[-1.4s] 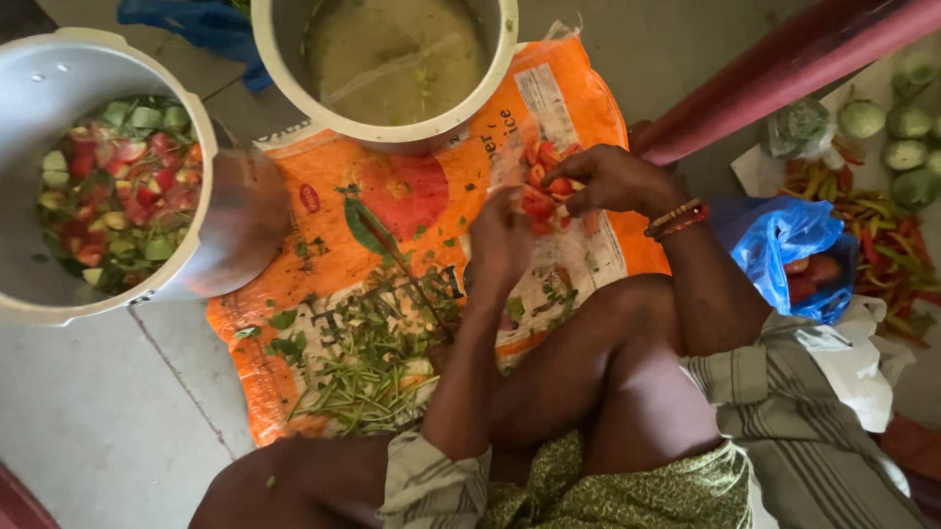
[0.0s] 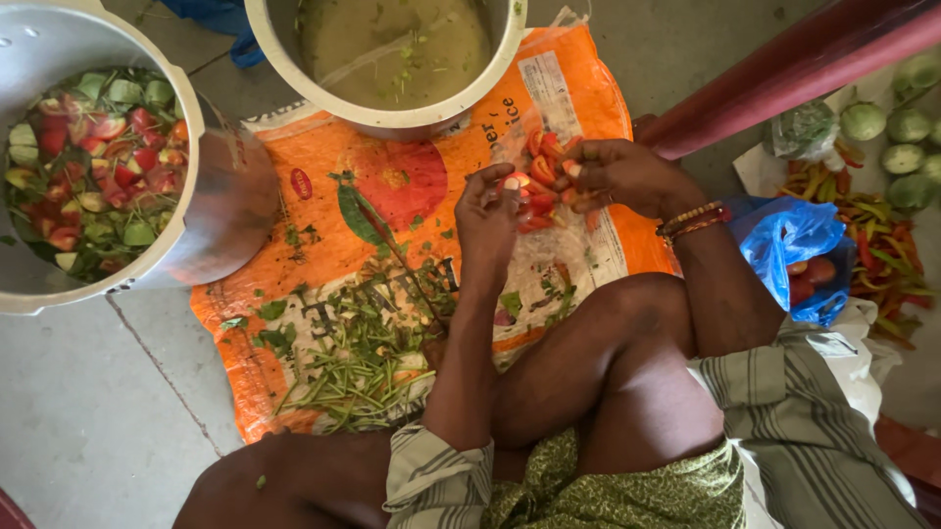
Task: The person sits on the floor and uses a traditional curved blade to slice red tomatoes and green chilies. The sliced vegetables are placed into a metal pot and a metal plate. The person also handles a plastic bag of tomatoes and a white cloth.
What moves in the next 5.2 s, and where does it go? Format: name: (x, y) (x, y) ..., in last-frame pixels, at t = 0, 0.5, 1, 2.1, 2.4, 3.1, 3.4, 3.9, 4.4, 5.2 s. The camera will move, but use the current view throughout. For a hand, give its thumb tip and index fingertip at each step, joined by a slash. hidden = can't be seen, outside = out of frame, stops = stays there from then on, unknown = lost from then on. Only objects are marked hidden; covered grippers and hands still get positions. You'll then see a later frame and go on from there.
handful of red tomato pieces: (515, 182) (502, 179) (490, 181) (527, 205) (483, 250) (408, 241) (410, 253) (396, 290) (394, 280) (403, 268)
left hand: (513, 189)/(511, 170) (502, 180)/(502, 169) (488, 183)/(486, 170) (492, 194)/(501, 198) (469, 259)/(466, 244) (385, 255)/(390, 254) (377, 257)/(388, 261) (360, 275)/(391, 265) (373, 269)/(393, 255) (375, 262)/(391, 240)
right hand: (571, 173)/(560, 168) (585, 158)/(584, 127) (558, 145)/(551, 132) (560, 200)/(548, 187) (492, 266)/(488, 251) (405, 239)/(409, 240) (414, 246)/(421, 250) (407, 301)/(381, 272) (406, 296)/(396, 280) (401, 274)/(402, 258)

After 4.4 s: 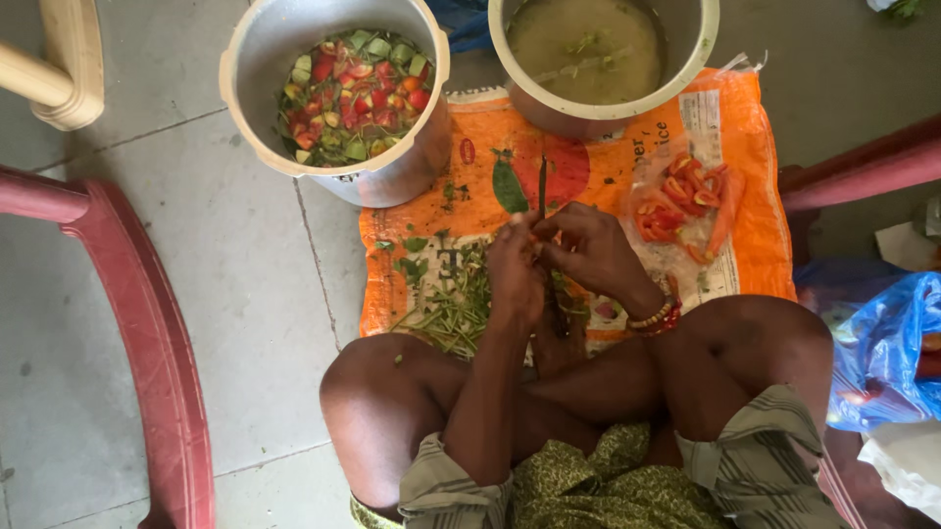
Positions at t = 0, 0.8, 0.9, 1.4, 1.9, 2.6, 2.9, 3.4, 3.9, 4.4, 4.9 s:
handful of red tomato pieces: (534, 235) (548, 224) (538, 221) (539, 220) (535, 225) (560, 217) (552, 227) (538, 219) (528, 231) (522, 242) (518, 232)
left hand: (517, 223)/(534, 217) (525, 214)/(540, 202) (525, 222)/(534, 207) (535, 212)/(534, 206) (530, 219)/(533, 223) (541, 219)/(540, 225) (563, 224)/(560, 214) (544, 216)/(542, 209) (532, 225)/(525, 213) (497, 222)/(519, 207) (490, 224)/(516, 209)
right hand: (544, 249)/(540, 233) (551, 225)/(552, 214) (549, 228)/(545, 222) (558, 214)/(560, 204) (552, 218)/(551, 211) (586, 211)/(577, 187) (577, 207)/(570, 194) (569, 208)/(562, 196) (556, 218)/(553, 213) (561, 233)/(554, 214) (522, 256)/(535, 233)

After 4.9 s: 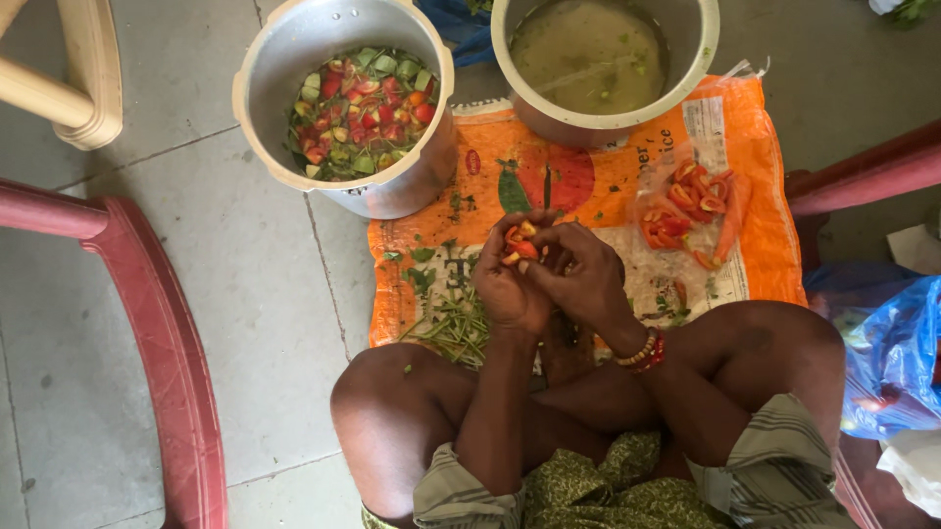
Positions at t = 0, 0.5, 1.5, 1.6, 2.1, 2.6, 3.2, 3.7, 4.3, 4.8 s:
handful of red tomato pieces: (520, 242) (531, 239) (538, 245) (531, 255) (410, 155) (395, 142) (406, 148) (400, 132) hidden hidden
left hand: (493, 235)/(518, 220) (499, 220)/(514, 225) (516, 233)/(528, 223) (504, 237)/(527, 227) (358, 132)/(396, 127) (327, 142)/(405, 143) (332, 132)/(381, 150) (376, 146)/(386, 139) (369, 137)/(353, 117) (321, 149)/(303, 135)
right hand: (525, 266)/(537, 244) (561, 242)/(560, 231) (565, 234)/(559, 226) (556, 252)/(542, 233) (666, 195)/(658, 182) (659, 206)/(658, 193) (593, 198)/(590, 185) (459, 105)/(453, 93) (488, 137)/(476, 129) (587, 161)/(559, 146)

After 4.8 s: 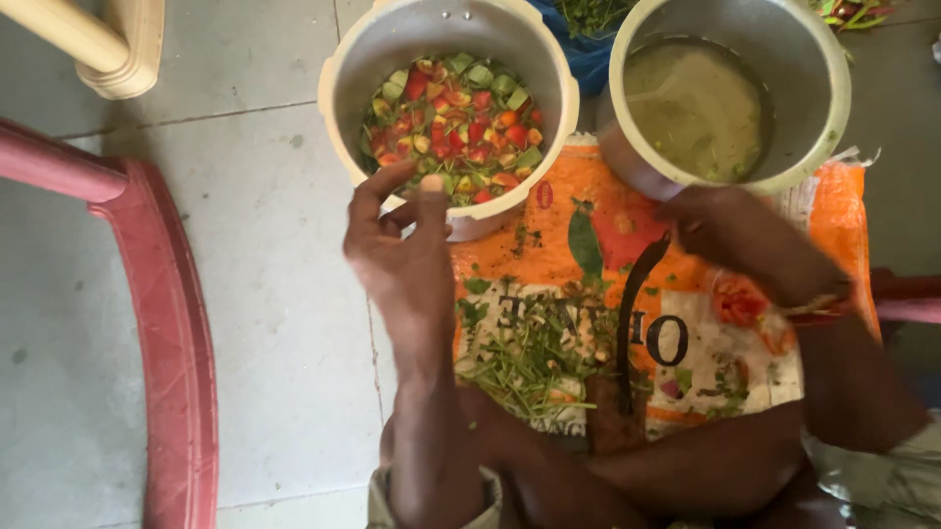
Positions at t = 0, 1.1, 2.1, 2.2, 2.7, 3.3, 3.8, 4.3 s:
small tomato slice: hidden hidden hidden hidden hidden (772, 282) (686, 298) (639, 298)
left hand: (435, 189)/(413, 168) (556, 216)/(538, 198) (565, 223)/(544, 206) (565, 222)/(544, 205) (565, 224)/(548, 204) (661, 316)/(664, 271) (671, 311)/(665, 288) (655, 306)/(647, 275)
right hand: (678, 231)/(651, 212) (797, 272)/(797, 234) (780, 276)/(782, 260) (774, 288)/(771, 266) (818, 273)/(816, 250) (771, 301)/(786, 260) (711, 309)/(713, 275) (790, 260)/(775, 241)

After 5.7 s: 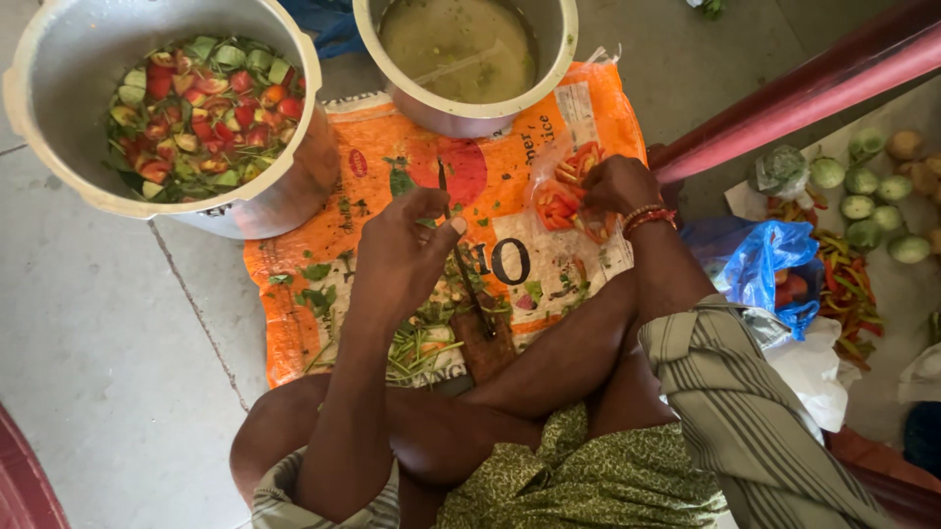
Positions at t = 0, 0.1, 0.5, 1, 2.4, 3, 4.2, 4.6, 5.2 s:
clear plastic bag of tomato slices: (566, 191) (566, 191) (566, 191) (566, 191) (566, 191) (566, 191) (628, 153) (622, 152) (615, 176)
small tomato slice: (445, 223) (445, 223) (445, 222) (450, 221) (466, 203) (131, 133) hidden hidden hidden
left hand: (459, 223)/(445, 200) (459, 224)/(442, 201) (458, 227)/(442, 202) (465, 228)/(453, 200) (441, 207)/(439, 203) (137, 138)/(128, 119) (569, 144)/(553, 141) (579, 155)/(566, 137) (589, 271)/(582, 238)
right hand: (588, 203)/(588, 185) (589, 198)/(592, 183) (577, 202)/(592, 196) (580, 200)/(582, 179) (497, 191)/(491, 179) (547, 141)/(535, 120) (656, 179)/(664, 176) (650, 205)/(649, 200) (655, 198)/(644, 186)

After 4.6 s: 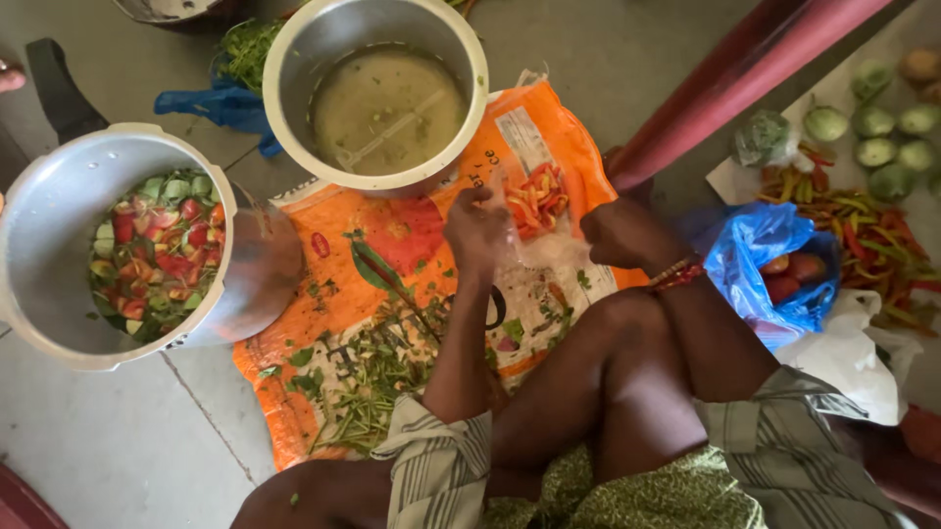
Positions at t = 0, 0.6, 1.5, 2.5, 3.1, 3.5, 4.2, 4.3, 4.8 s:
clear plastic bag of tomato slices: (537, 204) (543, 222) (510, 217) stops
left hand: (500, 214)/(486, 196) (509, 351)/(494, 317) (213, 302)/(142, 281) (283, 343)/(237, 318) (303, 333)/(254, 308) (106, 407)/(47, 339) (78, 473)/(43, 363) (71, 476)/(36, 365) (157, 396)/(108, 314)
right hand: (596, 242)/(594, 236) (597, 234)/(584, 224) (491, 339)/(484, 323) (476, 331)/(468, 313) (475, 335)/(462, 321) (476, 336)/(460, 318) (476, 338)/(458, 317) (482, 336)/(464, 316) (489, 312)/(470, 295)

